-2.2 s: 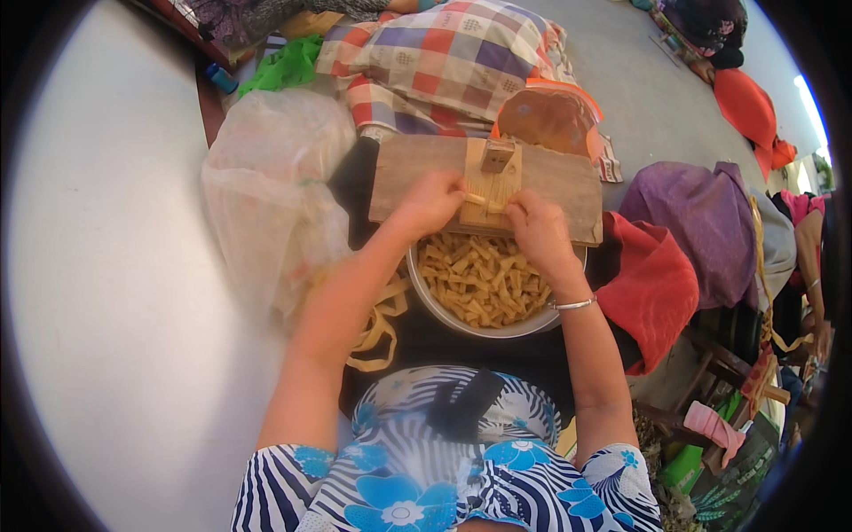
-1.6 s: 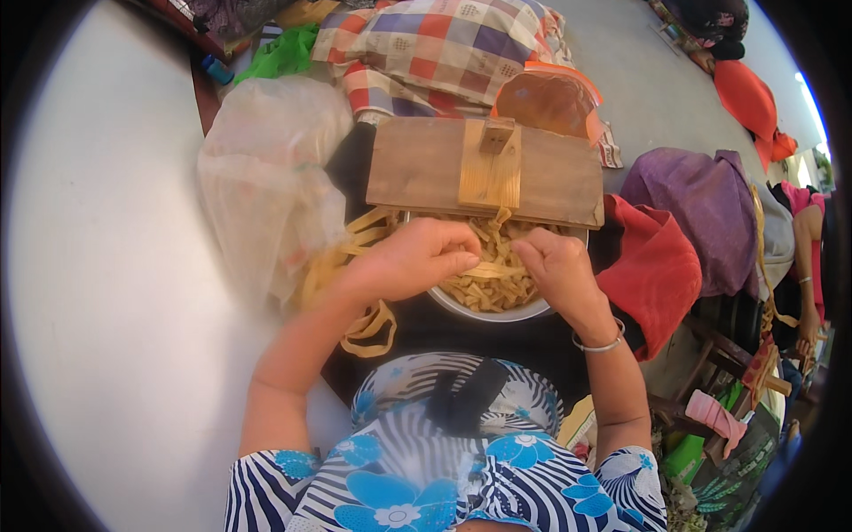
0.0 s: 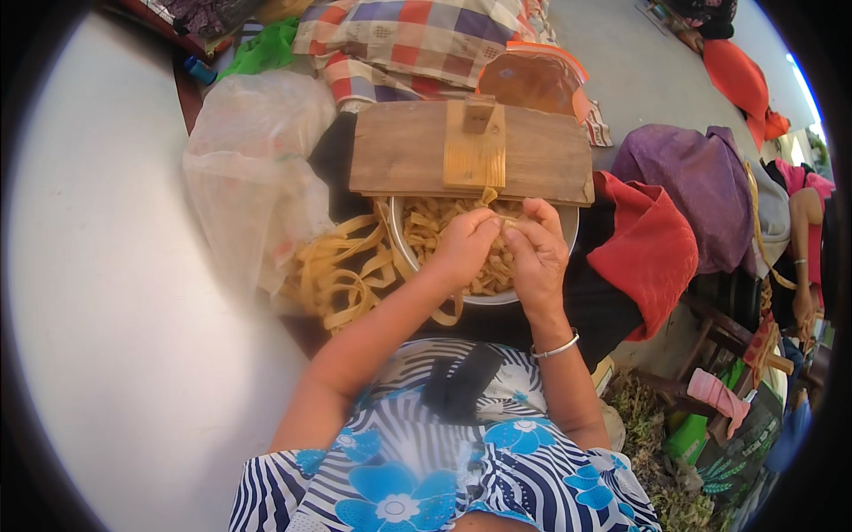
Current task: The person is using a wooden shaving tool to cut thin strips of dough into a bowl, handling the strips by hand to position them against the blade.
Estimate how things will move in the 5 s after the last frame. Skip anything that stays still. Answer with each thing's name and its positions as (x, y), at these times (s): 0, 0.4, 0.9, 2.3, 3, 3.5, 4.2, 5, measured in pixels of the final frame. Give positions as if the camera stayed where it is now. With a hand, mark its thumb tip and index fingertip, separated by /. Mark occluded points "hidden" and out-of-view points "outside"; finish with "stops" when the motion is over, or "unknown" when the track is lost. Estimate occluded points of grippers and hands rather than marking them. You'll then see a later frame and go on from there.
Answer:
long yellow dough strip: (501, 225) (484, 245) (483, 204) (435, 267) (496, 246) (497, 231) (486, 235) (475, 180)
left hand: (499, 223)/(501, 234) (475, 255)/(466, 250) (469, 203)/(470, 213) (447, 225)/(453, 230) (479, 247)/(490, 232) (493, 236)/(492, 227) (477, 245)/(474, 239) (458, 175)/(458, 185)
right hand: (510, 233)/(508, 227) (527, 218)/(522, 201) (507, 206)/(501, 201) (457, 265)/(451, 272) (492, 242)/(489, 251) (497, 243)/(494, 234) (500, 237)/(494, 225) (509, 183)/(504, 180)

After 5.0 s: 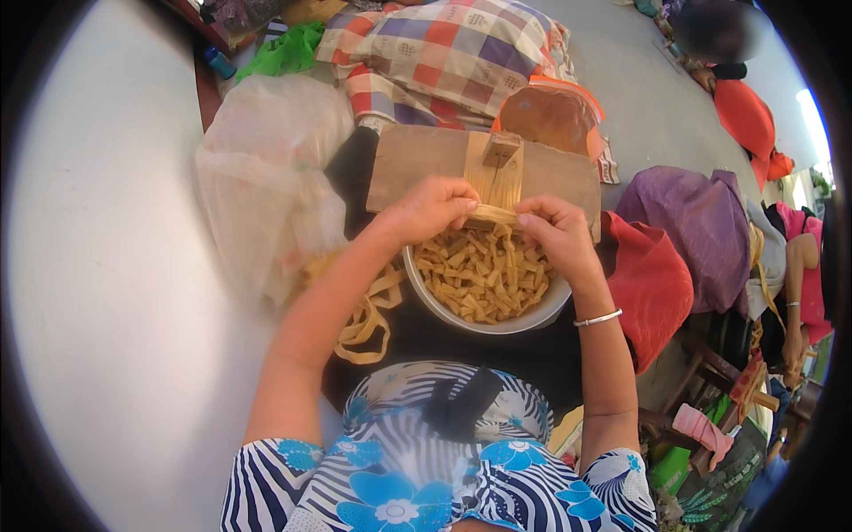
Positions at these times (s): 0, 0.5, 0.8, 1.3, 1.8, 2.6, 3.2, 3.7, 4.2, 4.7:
long yellow dough strip: (490, 213) (469, 193) (490, 231) (559, 260) (503, 273) (482, 278) (496, 216) (464, 194) (479, 314) (527, 240)
knotted dough piece: hidden hidden hidden hidden hidden hidden hidden (508, 211) (543, 209) (543, 209)
left hand: (475, 207)/(473, 215) (464, 189)/(458, 193) (493, 240)/(480, 255) (550, 295)/(563, 269) (486, 274)/(496, 261) (469, 292)/(466, 290) (475, 215)/(474, 215) (454, 191)/(448, 188) (491, 270)/(480, 275) (521, 264)/(530, 253)
right hand: (523, 219)/(518, 215) (523, 212)/(524, 207) (500, 225)/(508, 233) (547, 260)/(543, 234) (499, 270)/(491, 271) (530, 263)/(531, 246) (527, 219)/(521, 215) (519, 210)/(521, 209) (496, 317)/(492, 321) (527, 239)/(528, 232)

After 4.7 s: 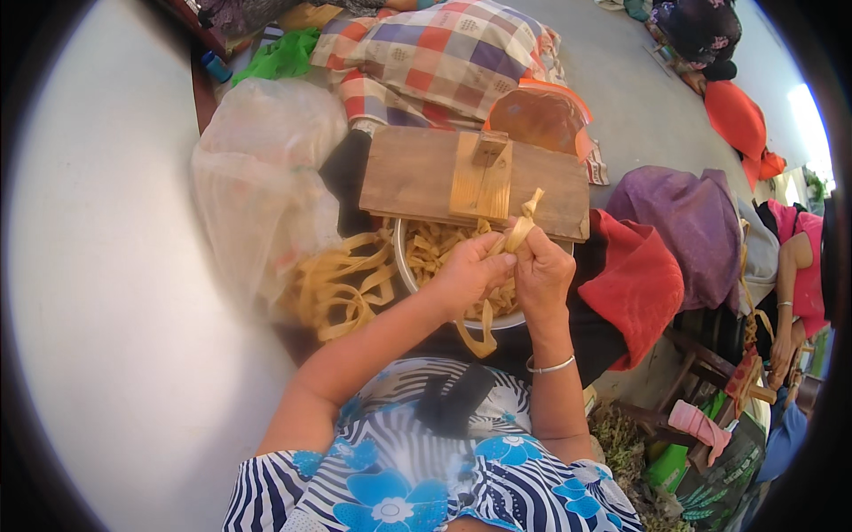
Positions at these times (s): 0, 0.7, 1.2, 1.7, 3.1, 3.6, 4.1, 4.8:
long yellow dough strip: (515, 235) (494, 268) (469, 277) (483, 244) (467, 262) (468, 277) (485, 266) (496, 265)
left hand: (510, 259)/(519, 248) (489, 272)/(490, 260) (450, 286)/(448, 280) (468, 242)/(468, 245) (463, 291)/(478, 275) (454, 281)/(463, 269) (484, 277)/(486, 251) (489, 266)/(484, 259)
right hand: (515, 234)/(516, 227) (488, 274)/(481, 269) (547, 242)/(552, 217) (507, 245)/(502, 242) (462, 269)/(457, 244) (462, 275)/(461, 289) (484, 273)/(477, 265) (492, 276)/(490, 269)

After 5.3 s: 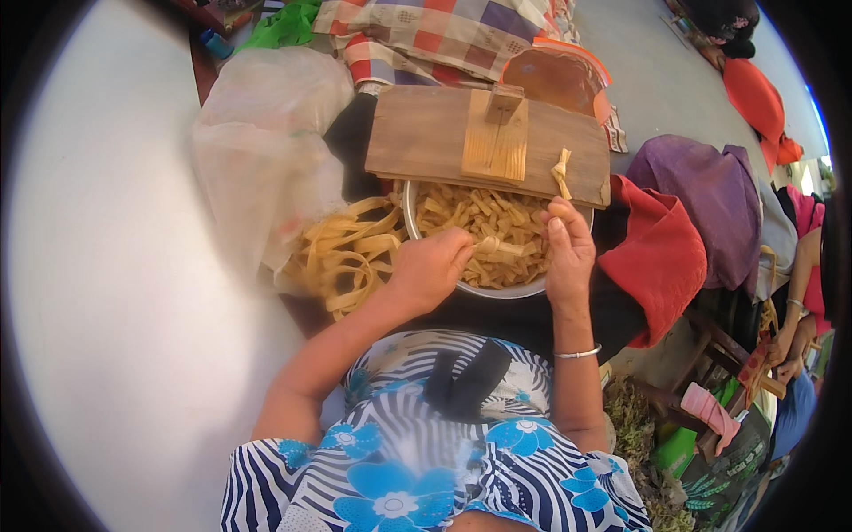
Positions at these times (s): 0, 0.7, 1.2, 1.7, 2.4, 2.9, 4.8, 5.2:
long yellow dough strip: (487, 246) (505, 224) (496, 185) (469, 140) (487, 249) (506, 212) (505, 232) (491, 151)
left hand: (469, 251)/(465, 247) (494, 223)/(489, 226) (478, 187)/(482, 187) (465, 141)/(460, 140) (487, 195)/(485, 209) (503, 236)/(508, 229) (490, 222)/(490, 223) (474, 148)/(473, 154)
right hand: (549, 221)/(543, 211) (507, 233)/(503, 226) (525, 188)/(521, 189) (516, 156)/(516, 155) (475, 238)/(463, 243) (511, 215)/(508, 197) (522, 225)/(518, 219) (521, 157)/(519, 157)

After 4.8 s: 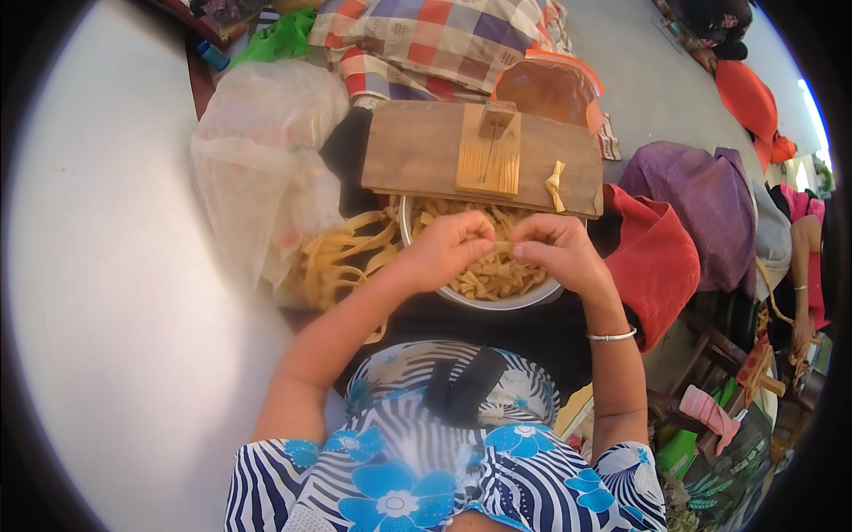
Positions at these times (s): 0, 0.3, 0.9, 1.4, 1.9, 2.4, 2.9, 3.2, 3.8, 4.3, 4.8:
long yellow dough strip: (502, 246) (488, 166) (517, 73) hidden hidden hidden hidden hidden hidden hidden hidden
long yellow dough strip: hidden hidden hidden (360, 303) (555, 246) (446, 275) (467, 286) (435, 306) (494, 283) (512, 295) (529, 234)
left hand: (486, 236)/(486, 237) (471, 163)/(470, 168) (505, 76)/(504, 65) (509, 72)/(503, 70) (524, 229)/(542, 210) (442, 221)/(471, 209) (392, 245)/(393, 240) (427, 270)/(427, 274) (452, 267)/(443, 268) (519, 267)/(503, 268) (521, 258)/(537, 244)
right hand: (518, 239)/(514, 233) (517, 171)/(515, 171) (498, 233)/(500, 217) (401, 316)/(394, 315) (581, 275)/(558, 279) (460, 356)/(450, 340) (537, 320)/(537, 323) (514, 311)/(528, 266) (556, 299)/(565, 303) (524, 290)/(526, 304) (524, 233)/(522, 211)

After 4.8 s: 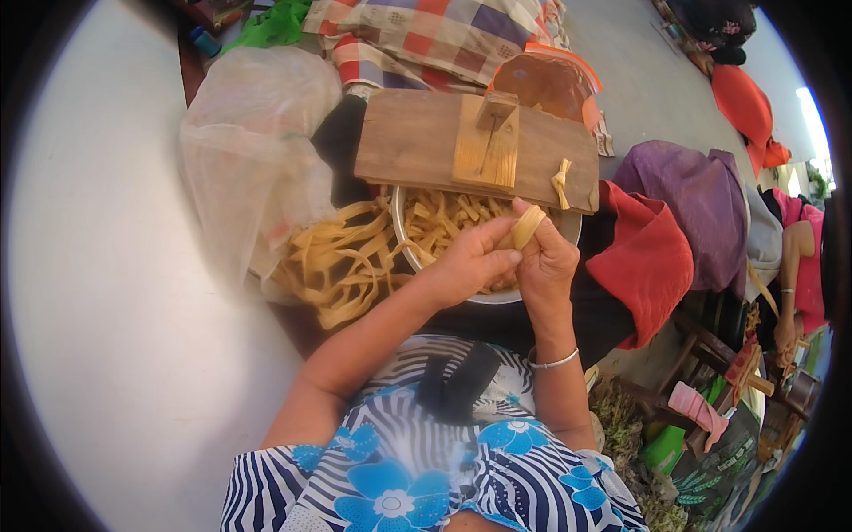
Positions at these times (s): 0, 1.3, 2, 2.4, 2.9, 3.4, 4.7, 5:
long yellow dough strip: (526, 227) (507, 234) (503, 231) (486, 166) (478, 191) (510, 193) (491, 243) (487, 254)
left hand: (518, 252)/(534, 238) (500, 222)/(509, 235) (486, 232)/(481, 230) (462, 164)/(465, 163) (470, 189)/(463, 190) (514, 206)/(510, 210) (473, 252)/(482, 236) (483, 263)/(488, 240)
right hand: (520, 227)/(519, 205) (524, 230)/(520, 226) (517, 237)/(511, 231) (515, 170)/(510, 168) (499, 182)/(502, 174) (515, 193)/(522, 192) (484, 245)/(477, 260) (487, 249)/(470, 246)

